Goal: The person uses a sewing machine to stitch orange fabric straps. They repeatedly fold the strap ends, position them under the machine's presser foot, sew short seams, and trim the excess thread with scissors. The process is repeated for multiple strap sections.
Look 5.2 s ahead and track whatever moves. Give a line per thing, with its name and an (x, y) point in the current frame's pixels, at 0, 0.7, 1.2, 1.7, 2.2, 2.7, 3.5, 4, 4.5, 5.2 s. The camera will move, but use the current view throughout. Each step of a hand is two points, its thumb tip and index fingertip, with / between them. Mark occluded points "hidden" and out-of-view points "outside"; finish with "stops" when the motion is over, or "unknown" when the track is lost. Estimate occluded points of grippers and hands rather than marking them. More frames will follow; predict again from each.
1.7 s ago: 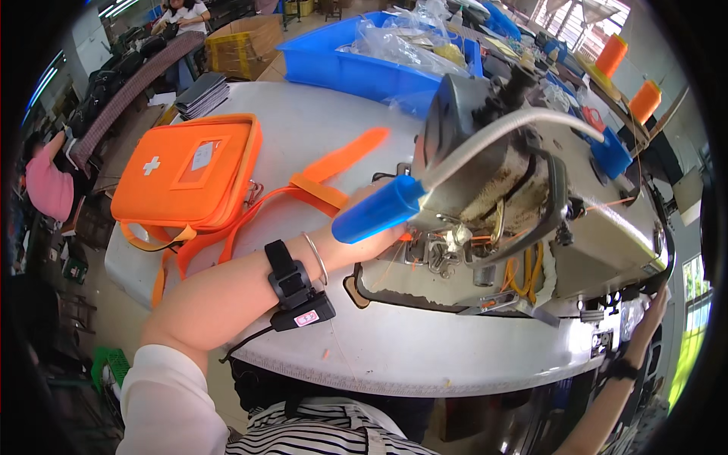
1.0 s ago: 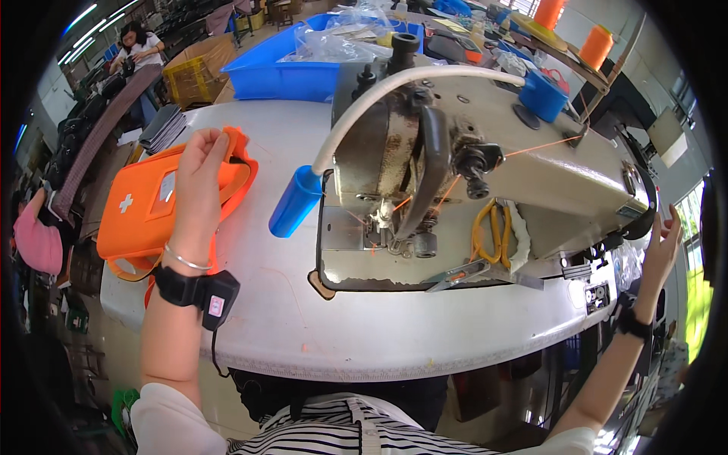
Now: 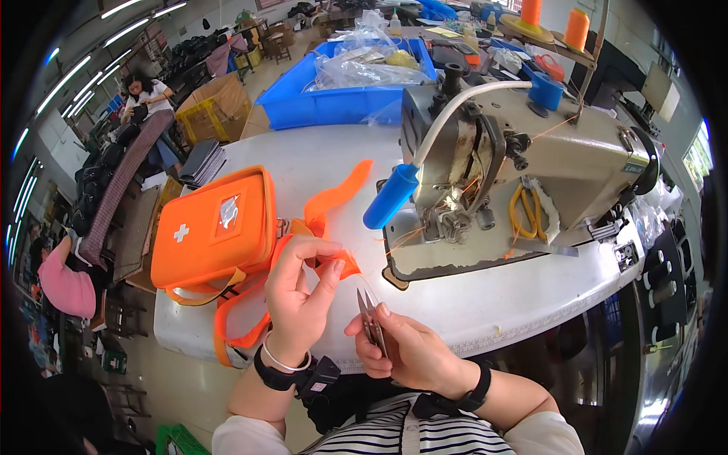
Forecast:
orange fabric strap: (305, 231) (322, 243) (335, 260) (336, 264) (334, 274) (331, 283) (328, 284) (326, 285) (328, 286) (355, 297)
metal thread snips: (371, 320) (415, 284) (455, 295) (465, 292) (467, 297) (489, 288) (451, 320) (450, 320) (481, 293) (512, 246)
left hand: (341, 264)/(335, 250) (375, 294)/(384, 265) (407, 320)/(413, 258) (406, 326)/(409, 303) (406, 331)/(411, 306) (409, 333)/(418, 316) (398, 326)/(439, 299) (399, 331)/(443, 302) (399, 337)/(441, 287) (366, 264)/(363, 244)
right hand: (383, 302)/(351, 330) (393, 298)/(389, 292) (431, 301)/(429, 301) (436, 299)/(438, 300) (425, 311)/(433, 301) (451, 294)/(454, 289) (435, 333)/(442, 316) (431, 331)/(441, 317) (469, 298)/(476, 292) (432, 326)/(438, 321)

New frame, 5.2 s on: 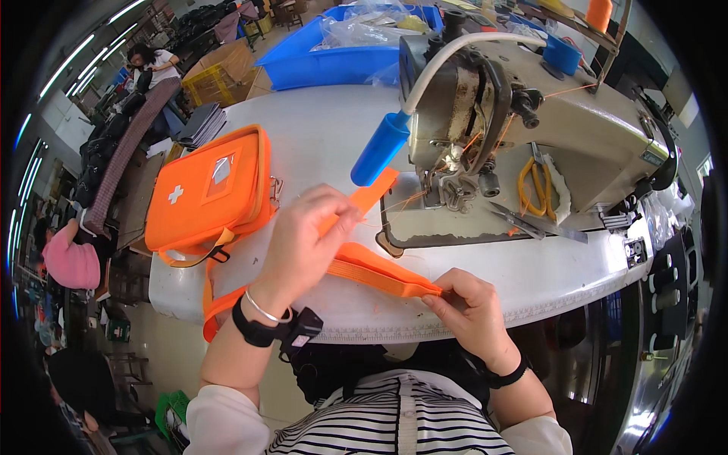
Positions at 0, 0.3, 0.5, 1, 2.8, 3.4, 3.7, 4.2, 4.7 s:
orange fabric strap: (344, 262) (337, 255) (315, 257) (307, 241) (295, 250) (314, 260) (308, 259) (288, 257) (296, 250)
left hand: (357, 227)/(355, 205) (356, 204)/(340, 192) (330, 188)/(329, 178) (225, 169)/(237, 159) (395, 249)/(385, 242) (420, 289)/(430, 275) (416, 277)/(423, 257) (381, 233)/(389, 214) (381, 257)/(402, 237)
right hand: (425, 300)/(432, 295) (424, 292)/(429, 286) (422, 287)/(426, 282) (425, 282)/(429, 280) (427, 258)/(421, 261) (446, 257)/(444, 259) (443, 258)/(440, 261) (429, 263)/(426, 263) (421, 262)/(417, 263)

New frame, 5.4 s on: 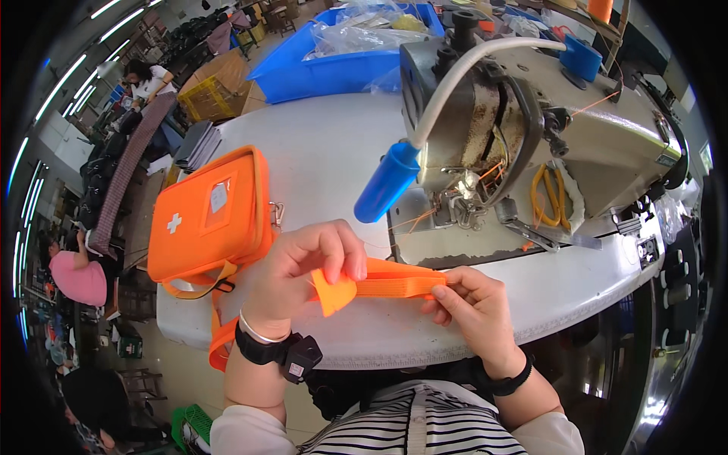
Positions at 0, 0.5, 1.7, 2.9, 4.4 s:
orange fabric strap: (370, 280) (319, 282) (360, 281) (350, 289) (301, 292)
left hand: (349, 283)/(330, 278) (260, 219)/(254, 248) (387, 276)/(395, 254) (360, 261)/(367, 249) (415, 285)/(411, 266)
right hand: (435, 287)/(430, 288) (434, 290)/(430, 289) (433, 288)/(430, 289) (434, 284)/(436, 288) (458, 268)/(458, 272)

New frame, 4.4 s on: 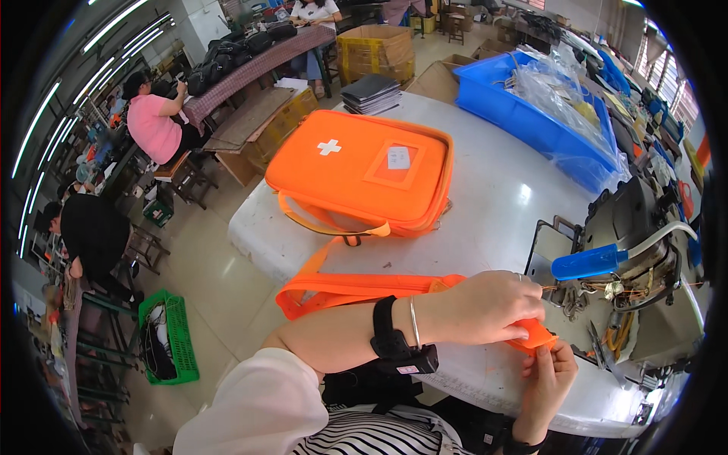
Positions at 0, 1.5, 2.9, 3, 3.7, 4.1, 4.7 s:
orange fabric strap: (415, 286) (429, 284) (484, 311) (483, 310) (403, 281) stops
left hand: (522, 337)/(530, 320) (530, 320)/(534, 316) (517, 294)/(519, 287) (519, 288)/(520, 281) (523, 315)/(524, 308) (527, 323)/(523, 314) (525, 331)/(522, 322)
right hand: (546, 342)/(541, 345) (535, 342)/(532, 345) (529, 343)/(523, 343) (529, 343)/(523, 342) (538, 343)/(530, 343) (541, 343)/(533, 343) (548, 341)/(540, 343)

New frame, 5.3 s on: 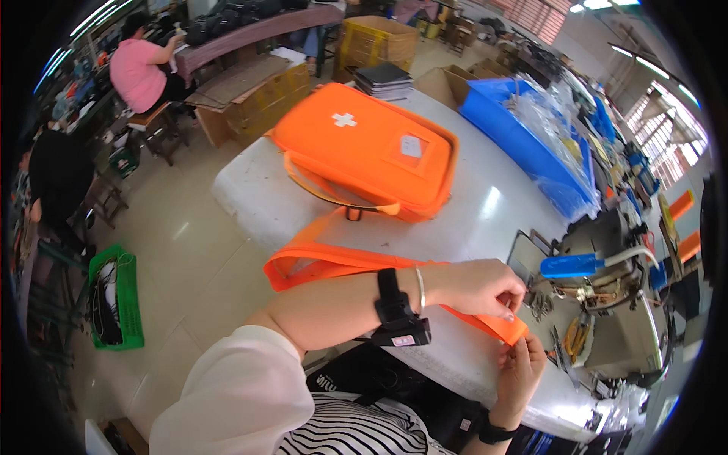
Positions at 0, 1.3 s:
orange fabric strap: (398, 263) (460, 310)
right hand: (520, 336)/(511, 334) (509, 333)/(497, 322)

